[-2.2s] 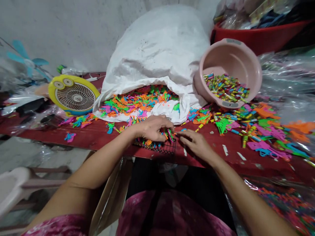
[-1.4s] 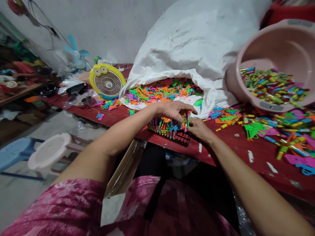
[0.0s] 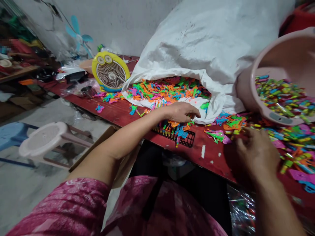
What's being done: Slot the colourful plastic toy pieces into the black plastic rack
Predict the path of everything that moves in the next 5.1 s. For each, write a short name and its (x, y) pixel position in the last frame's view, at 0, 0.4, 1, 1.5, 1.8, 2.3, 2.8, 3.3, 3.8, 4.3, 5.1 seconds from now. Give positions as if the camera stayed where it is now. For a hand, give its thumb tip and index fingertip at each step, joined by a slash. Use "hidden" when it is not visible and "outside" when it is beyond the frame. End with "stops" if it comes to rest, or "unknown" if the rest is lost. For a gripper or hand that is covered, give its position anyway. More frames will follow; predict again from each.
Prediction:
black plastic rack: (175, 134) (175, 133) (173, 133) (173, 132) (173, 132) (172, 132) (170, 132) (175, 131) (180, 130) (180, 127) (190, 134)
green and pink toy gun: (218, 136) (218, 136) (218, 136) (218, 136) (218, 136) (218, 136) (218, 136) (218, 136) (218, 136) (218, 136) (195, 126)
blue and orange toy gun: (181, 134) (182, 133) (192, 131) (184, 132) (182, 130) hidden hidden hidden hidden hidden hidden
left hand: (187, 119)/(199, 119) (191, 120)/(198, 120) (198, 116)/(197, 121) (197, 116)/(196, 122) (207, 120)/(196, 125) (186, 133)/(191, 127) (182, 127)/(183, 129) (182, 128)/(186, 130) (181, 130)/(190, 130) (180, 129)/(193, 118) (191, 132)/(202, 121)
right hand: (236, 136)/(239, 129) (177, 140)/(180, 145) (182, 138)/(186, 146) (179, 139)/(181, 146) (179, 139)/(180, 142) (178, 140)/(178, 140) (179, 139)/(176, 137) (232, 146)/(228, 142) (236, 134)/(231, 133) unknown

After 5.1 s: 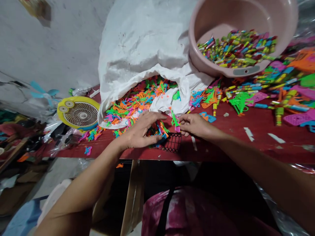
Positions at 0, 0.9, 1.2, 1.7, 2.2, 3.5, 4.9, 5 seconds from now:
black plastic rack: (163, 141) (161, 141) (162, 142) (152, 145) (149, 145) (144, 147) (149, 145) (149, 144)
green and pink toy gun: (175, 122) (171, 120) (172, 120) (171, 123) (168, 126) (163, 132) (159, 127) (157, 128)
left hand: (163, 138)/(169, 120) (163, 131)/(166, 122) (161, 130)/(159, 118) (150, 136)/(159, 128) (150, 135)/(158, 129) (151, 132)/(157, 129) (152, 137)/(153, 128) (152, 137)/(154, 127)
right hand: (177, 129)/(177, 126) (172, 126)/(174, 127) (172, 127)/(172, 127) (169, 133)/(169, 130) (162, 135)/(169, 138) (157, 139)/(158, 137) (164, 138)/(162, 136) (157, 138)/(158, 138)

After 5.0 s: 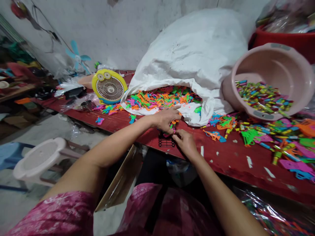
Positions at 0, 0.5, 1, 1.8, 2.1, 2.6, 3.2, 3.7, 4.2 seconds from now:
black plastic rack: (166, 136) (163, 138) (160, 136) (159, 133) (173, 135) (187, 137) (185, 135) stops
green and pink toy gun: (173, 127) hidden hidden (163, 126) (183, 127) (201, 128) (200, 131) stops
left hand: (171, 132)/(176, 124) (171, 132)/(176, 126) (165, 130)/(172, 125) (154, 134)/(155, 125) (170, 144)/(166, 132) (192, 107)/(196, 100) (197, 119)/(200, 115) (194, 114)/(200, 114) (195, 114)/(199, 117)
right hand: (173, 135)/(172, 135) (171, 133)/(170, 132) (168, 133)/(167, 132) (166, 133)/(166, 132) (182, 131)/(181, 131) (197, 132)/(196, 135) (198, 134)/(195, 135) stops

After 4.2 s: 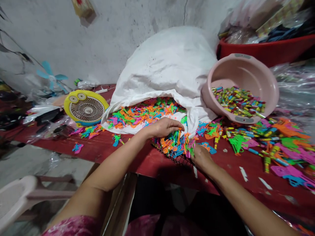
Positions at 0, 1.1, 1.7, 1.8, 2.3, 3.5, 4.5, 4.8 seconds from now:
pink and blue toy gun: (288, 175) (288, 175) (268, 167) (267, 167) (234, 167) (194, 145) (183, 146) (183, 147)
left hand: (179, 130)/(183, 133) (188, 137)/(181, 135) (183, 129)/(180, 127) (182, 130)/(183, 125) (183, 130)/(183, 128) (180, 139)/(188, 130) (190, 143)/(188, 131) (190, 152)/(189, 131)
right hand: (188, 149)/(183, 147) (219, 155)/(212, 149) (268, 162)/(267, 157) (272, 164)/(269, 156) (237, 163)/(235, 152) (189, 152)/(194, 157) (179, 155)/(183, 160) (179, 155)/(183, 161)

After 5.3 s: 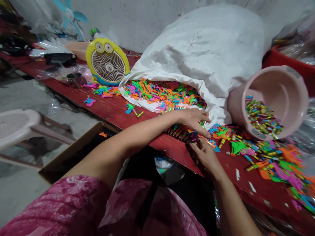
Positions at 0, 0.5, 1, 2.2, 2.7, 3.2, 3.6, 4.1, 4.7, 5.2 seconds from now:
pink and blue toy gun: (194, 136) (195, 135) (196, 137) (191, 135) (189, 134) (185, 133) (186, 132) (188, 134) (185, 133) (181, 133)
green and pink toy gun: hidden hidden hidden hidden hidden hidden hidden (249, 150) (237, 143) (222, 127)
green toy gun: (238, 147) (238, 147) (238, 147) (238, 147) (238, 147) (238, 147) (238, 147) (238, 147) (225, 154) (204, 148)
left hand: (208, 137)/(210, 123) (211, 127)/(208, 126) (208, 137)/(210, 125) (205, 136)/(207, 125) (198, 129)/(199, 127) (193, 127)/(196, 126) (195, 128)/(196, 125) (197, 131)/(196, 130) (198, 132)/(200, 126) (190, 126)/(192, 127)
right hand: (190, 142)/(191, 143) (188, 141)/(193, 149) (188, 140)/(187, 142) (204, 154)/(199, 148) (204, 156)/(198, 152) (229, 164)/(222, 158) (253, 170)/(247, 164) (255, 161)/(250, 162) (237, 154)/(237, 152) (219, 135)/(217, 135)

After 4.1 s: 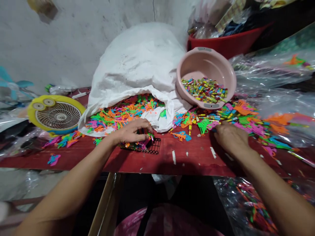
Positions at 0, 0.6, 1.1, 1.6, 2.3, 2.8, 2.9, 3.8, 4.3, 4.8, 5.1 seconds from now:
black plastic rack: (141, 145) (140, 146) (141, 147) (136, 150) (134, 151) (133, 151) (133, 151) (133, 149) (134, 150) (134, 149) (131, 150)
pink and blue toy gun: (145, 144) (143, 145) (142, 145) (132, 149) (132, 149) (131, 148) (131, 149) (129, 149) (127, 151) stops
green and pink toy gun: (211, 125) (196, 125) (171, 120) (158, 136) (155, 143) (153, 141) (152, 141) (149, 144) (147, 140) (147, 138) (144, 144)
green toy gun: (203, 126) (196, 138) (176, 143) stops
left hand: (150, 137)/(153, 135) (152, 137)/(155, 130) (147, 135)/(149, 134) (143, 142)/(144, 141) (139, 140)/(143, 139) (139, 140)/(142, 139) (139, 140)/(142, 139) (140, 141)/(147, 135) (146, 147)/(144, 142) (146, 146)/(144, 141) (143, 144)/(141, 142)
right hand: (219, 131)/(218, 134) (201, 134)/(201, 132) (171, 130)/(173, 129) (152, 143)/(153, 143) (155, 145)/(149, 145) (151, 144)/(147, 144) (151, 144)/(147, 146) (150, 146)/(148, 148) (151, 148)/(149, 149) (154, 149)/(149, 151) (149, 147)/(146, 145)

